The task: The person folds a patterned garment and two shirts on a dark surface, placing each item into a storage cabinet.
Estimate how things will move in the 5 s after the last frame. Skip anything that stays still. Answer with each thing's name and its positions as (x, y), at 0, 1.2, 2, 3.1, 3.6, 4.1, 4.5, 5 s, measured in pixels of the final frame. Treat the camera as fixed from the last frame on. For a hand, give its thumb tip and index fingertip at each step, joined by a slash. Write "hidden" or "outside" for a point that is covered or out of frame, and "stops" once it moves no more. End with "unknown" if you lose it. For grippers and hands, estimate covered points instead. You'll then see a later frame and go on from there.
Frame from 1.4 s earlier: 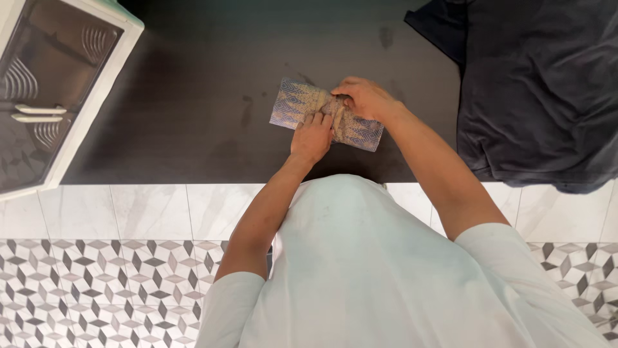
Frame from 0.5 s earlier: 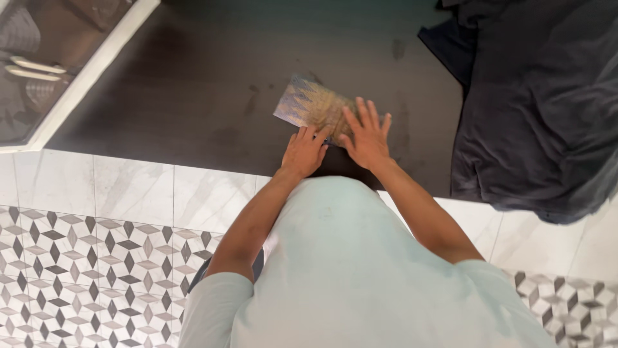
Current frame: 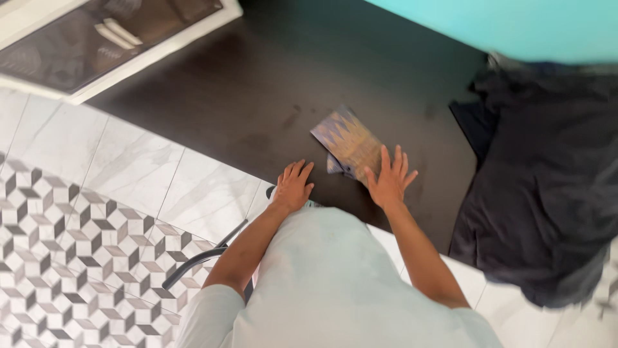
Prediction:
folded gold and purple patterned garment: (353, 147) (292, 158) (279, 159) (265, 162) (272, 171) (274, 151) stops
lower right tinted cabinet door: (164, 14) (164, 14) (215, 76) (278, 46) (278, 46) (271, 53) (123, 32) (123, 32)
lower left tinted cabinet door: (60, 56) (60, 56) (60, 56) (71, 167) (77, 193) (83, 199) (67, 104) (67, 104)
left hand: (311, 186)/(310, 163) (176, 133)/(144, 112) (175, 150)/(163, 132) (158, 198)/(136, 185) (197, 223)/(174, 220) (135, 253)/(96, 265) (199, 202)/(190, 181) (139, 93)/(127, 72)
right hand: (367, 169)/(384, 147) (279, 181)/(288, 153) (267, 183)/(274, 154) (261, 176)/(259, 149) (259, 179)/(268, 167) (317, 134)/(321, 100) (275, 154)/(273, 133) (226, 123)/(226, 100)

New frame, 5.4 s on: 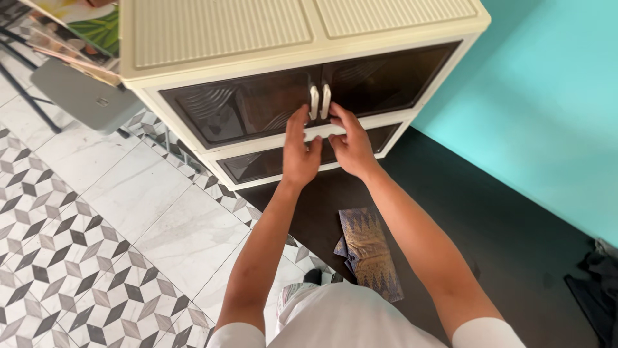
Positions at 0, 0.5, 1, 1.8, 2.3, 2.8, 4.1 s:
folded gold and purple patterned garment: (369, 253) (369, 253) (369, 253) (363, 256) (351, 229) (316, 200) (263, 58)
upper left tinted cabinet door: (237, 108) (200, 132) (121, 173) (126, 176) stops
upper right tinted cabinet door: (388, 81) (416, 90) (444, 108) (457, 122) stops
left hand: (317, 138)/(306, 105) (281, 197)/(255, 198) (182, 271)/(165, 271) (363, 259)/(350, 249) (351, 237)/(344, 211) (300, 208)/(294, 184) (211, 58)/(204, 47)
right hand: (333, 137)/(332, 106) (367, 171)/(383, 157) (461, 200)/(477, 191) (374, 272)/(376, 261) (373, 238)/(362, 224) (333, 185)/(316, 184) (325, 47)/(318, 33)

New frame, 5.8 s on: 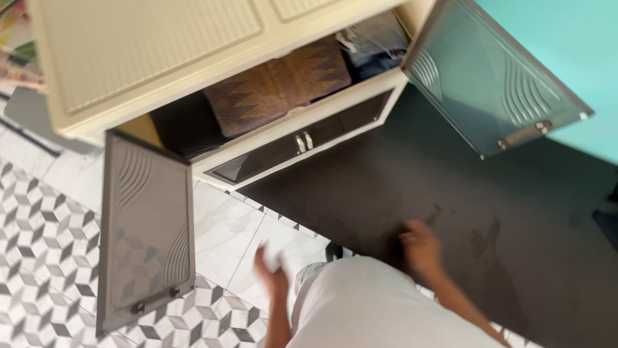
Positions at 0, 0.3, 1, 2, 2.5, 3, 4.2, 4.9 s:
upper left tinted cabinet door: (148, 230) (141, 227) (198, 117) hidden hidden hidden hidden hidden
upper right tinted cabinet door: (491, 79) (518, 78) (398, 59) hidden hidden hidden hidden hidden
dark T-shirt with pink print: outside outside outside outside outside outside (541, 282) (546, 309)
left hand: (280, 251)/(262, 242) (179, 274)/(174, 277) (317, 122)/(325, 113) (452, 281)/(456, 275) outside/(501, 347) (479, 310)/(471, 303) (413, 278)/(407, 264) (381, 315)/(377, 313)
right hand: (408, 231)/(408, 221) (581, 187)/(571, 165) (476, 280)/(473, 272) outside outside outside/(573, 344) (574, 346)/outside outside

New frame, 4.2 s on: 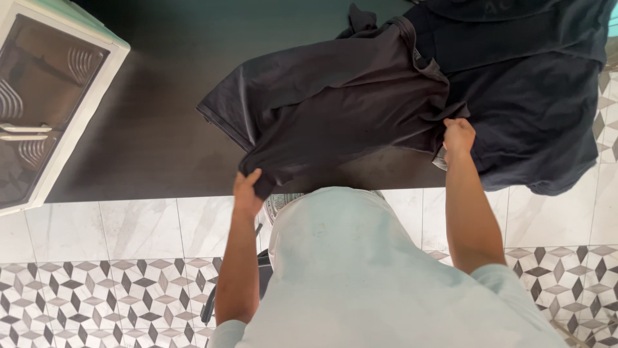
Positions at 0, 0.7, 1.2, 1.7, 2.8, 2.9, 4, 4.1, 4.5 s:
dark T-shirt with pink print: (333, 102) (343, 125) (338, 75) (338, 31) (320, 103) (320, 105) (312, 72) (310, 72) (313, 82)
left hand: (259, 170)/(256, 159) (268, 212)/(274, 210) (192, 65)/(171, 44) (84, 42)/(58, 29) (218, 174)/(217, 175) (217, 175)/(216, 177) (201, 111)/(200, 105) (202, 111)/(197, 107) (218, 145)/(207, 143)
right hand: (447, 121)/(449, 126) (448, 202)/(453, 205) (558, 46)/(541, 37) (609, 62)/outside (412, 203)/(412, 201) (411, 211)/(412, 210) (442, 50)/(430, 53) (439, 44)/(429, 46) (429, 120)/(439, 110)

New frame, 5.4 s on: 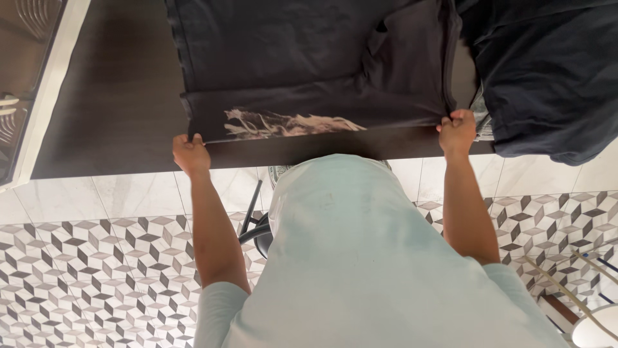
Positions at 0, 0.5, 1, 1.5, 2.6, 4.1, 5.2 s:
dark T-shirt with pink print: (314, 58) (310, 62) (314, 54) (306, 62) (314, 74) (308, 42) (311, 17)
left hand: (196, 135)/(188, 135) (310, 117)/(308, 96) (232, 105)/(210, 84) (290, 90)/(273, 71) (365, 119)/(367, 108) (271, 111)/(257, 91) (229, 12)/outside
right hand: (445, 119)/(453, 112) (335, 117)/(335, 91) (369, 98)/(388, 73) (408, 71)/(425, 48) (438, 116)/(432, 112) outside outside

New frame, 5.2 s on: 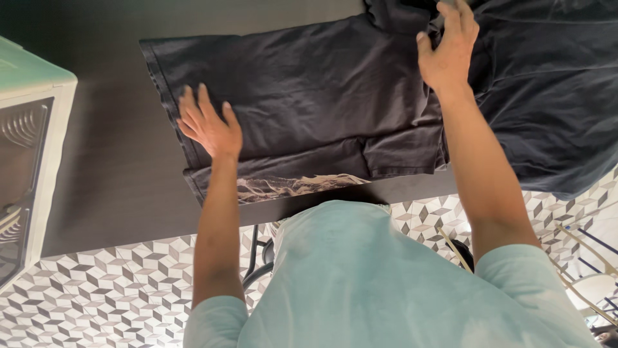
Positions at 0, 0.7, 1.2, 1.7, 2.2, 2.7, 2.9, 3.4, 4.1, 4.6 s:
dark T-shirt with pink print: (309, 106) (316, 103) (317, 129) (321, 149) (321, 151) (319, 178) (316, 180) (316, 187) (306, 181) (304, 176)
left hand: (226, 105)/(201, 83) (159, 62)/(163, 54) (170, 133)/(168, 127) (186, 172)/(186, 167) (234, 196)/(217, 181) (257, 230)/(230, 209) (293, 228)/(284, 204) (294, 217)/(281, 194) (367, 217)/(379, 195) (370, 191)/(367, 186)

